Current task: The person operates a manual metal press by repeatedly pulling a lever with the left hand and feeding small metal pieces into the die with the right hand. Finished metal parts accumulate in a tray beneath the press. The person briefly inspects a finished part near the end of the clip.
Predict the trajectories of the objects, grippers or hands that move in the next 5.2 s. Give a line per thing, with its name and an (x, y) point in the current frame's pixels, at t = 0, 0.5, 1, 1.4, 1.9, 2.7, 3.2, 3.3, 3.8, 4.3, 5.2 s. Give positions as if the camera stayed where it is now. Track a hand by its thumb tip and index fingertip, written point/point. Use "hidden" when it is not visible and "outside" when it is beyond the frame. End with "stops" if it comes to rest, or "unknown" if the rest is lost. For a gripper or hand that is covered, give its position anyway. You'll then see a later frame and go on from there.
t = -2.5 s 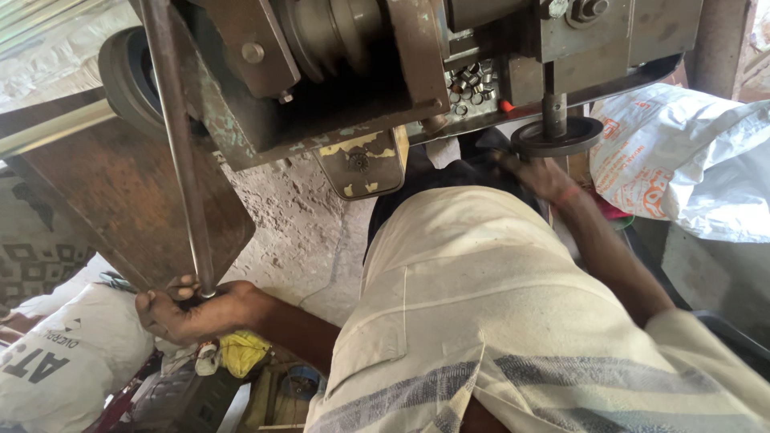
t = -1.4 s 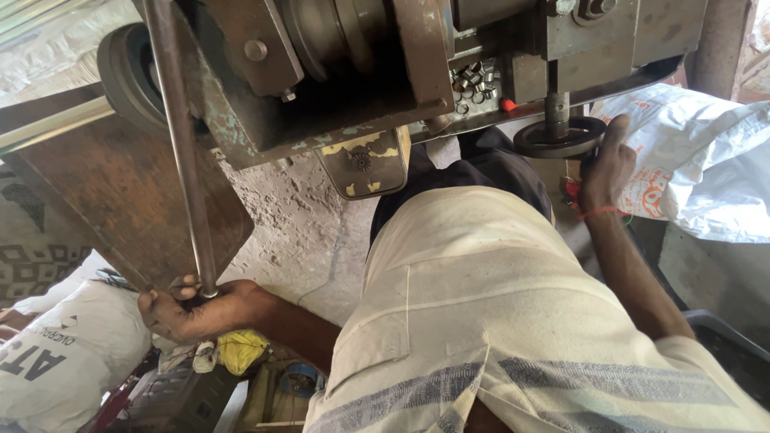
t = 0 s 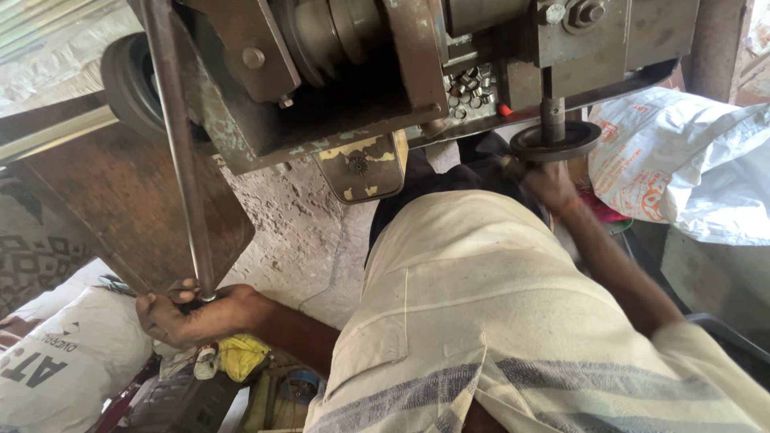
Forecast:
right hand: (513, 166)/(521, 153) (628, 114)/(578, 134) (520, 151)/(522, 147) (538, 174)/(535, 166) (559, 154)/(547, 153) (631, 111)/(580, 136) (541, 149)/(539, 155) (579, 149)/(571, 148) (535, 155)/(531, 149) (525, 157)/(526, 153) (615, 129)/(581, 164)

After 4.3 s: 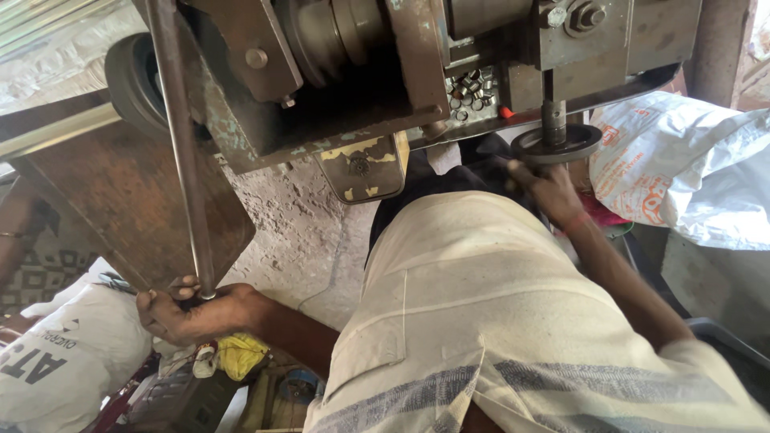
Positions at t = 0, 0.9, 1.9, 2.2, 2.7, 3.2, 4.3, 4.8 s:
right hand: (526, 160)/(527, 155) (616, 132)/(581, 166) (532, 167)/(528, 157) (557, 144)/(552, 132) (633, 122)/(580, 133) (520, 151)/(525, 146) (555, 149)/(549, 147) (633, 122)/(584, 137)

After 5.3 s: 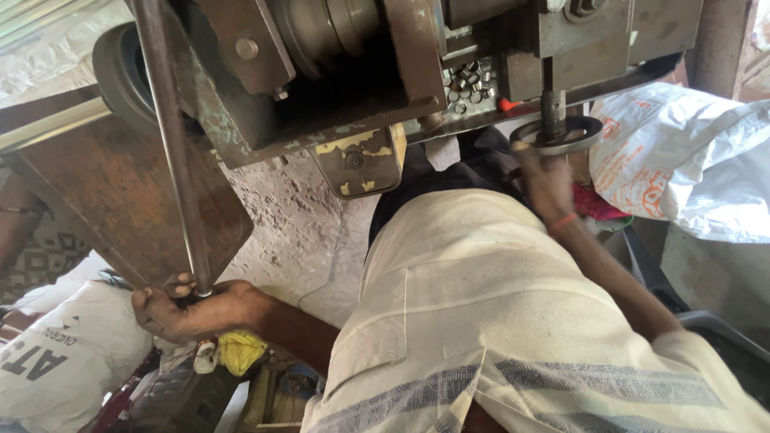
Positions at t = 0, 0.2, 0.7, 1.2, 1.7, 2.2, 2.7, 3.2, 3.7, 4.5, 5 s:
long steel lever: (173, 147) (171, 144) (182, 147) (170, 144) (169, 145) (172, 147) (175, 148) (172, 144) (170, 143) (186, 166) (211, 187)
left hand: (152, 295)/(139, 288) (152, 293)/(139, 285) (163, 294)/(154, 287) (151, 291)/(136, 283) (148, 295)/(135, 287) (152, 295)/(139, 286) (162, 295)/(151, 286) (151, 295)/(138, 288) (151, 294)/(139, 286) (156, 301)/(146, 291) (187, 287)/(169, 292)
right hand: (525, 144)/(528, 146) (554, 138)/(544, 144) (543, 141)/(538, 128) (551, 139)/(545, 135) (630, 114)/(583, 134) (514, 145)/(521, 142) (531, 154)/(525, 145) (558, 152)/(549, 153) (627, 122)/(578, 130) (546, 136)/(549, 128) (549, 134)/(534, 124)

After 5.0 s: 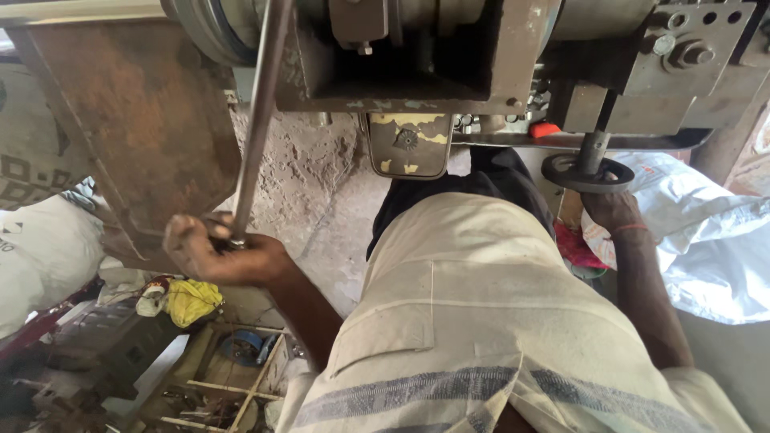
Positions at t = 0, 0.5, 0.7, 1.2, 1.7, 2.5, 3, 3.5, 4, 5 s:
long steel lever: (260, 120) (232, 94) (226, 78) (227, 67) (217, 43) (222, 45) (222, 41) (221, 41) (219, 39) (223, 44)
black handwheel: (587, 172) (585, 172) (585, 172) (582, 177) (570, 175) (576, 177) stops
left hand: (203, 216)/(181, 216) (155, 225)/(144, 207) (147, 222)/(137, 206) (152, 214)/(139, 198) (147, 215)/(132, 202) (151, 214)/(132, 202) (154, 212)/(140, 202) (154, 211)/(137, 203) stops
right hand: (569, 178)/(558, 165) (577, 180)/(576, 171) (589, 178)/(566, 188) (662, 173)/(605, 180) (567, 190)/(560, 184) (563, 195)/(550, 191) (639, 176)/(593, 177) (643, 173)/(597, 188) (584, 190)/(571, 188) (544, 185)/(536, 191)

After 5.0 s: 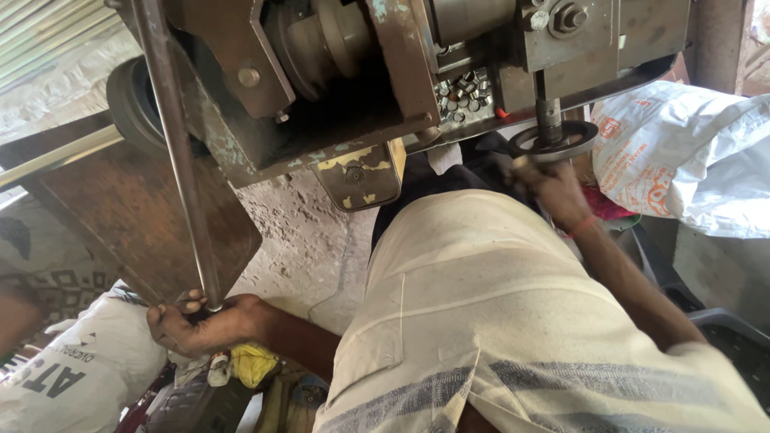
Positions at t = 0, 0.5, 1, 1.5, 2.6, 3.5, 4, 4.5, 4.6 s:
left hand: (168, 312)/(152, 305) (167, 314)/(154, 307) (167, 313)/(155, 307) (205, 303)/(184, 309) (167, 313)/(158, 306) (185, 314)/(169, 307) (170, 314)/(156, 307) stops
right hand: (522, 161)/(518, 167) (626, 110)/(579, 136) (538, 157)/(539, 146) (542, 152)/(542, 141) (629, 112)/(579, 136) (537, 170)/(533, 159) (559, 155)/(549, 153) (624, 127)/(578, 138) (631, 119)/(580, 134)

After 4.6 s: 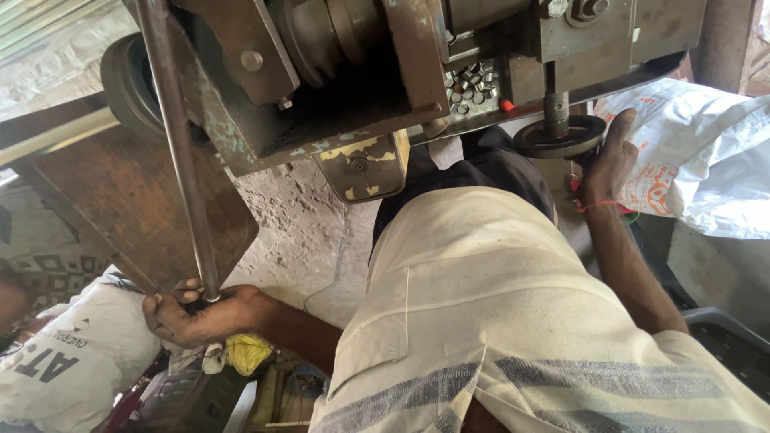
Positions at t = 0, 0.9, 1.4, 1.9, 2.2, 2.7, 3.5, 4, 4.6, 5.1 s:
right hand: (632, 118)/(580, 132) (570, 162)/(559, 162) (529, 168)/(522, 161) (546, 145)/(535, 163) (628, 119)/(577, 136) (542, 151)/(530, 166) (536, 151)/(536, 147) (522, 157)/(519, 166) (641, 114)/(587, 142) (580, 146)/(577, 150)

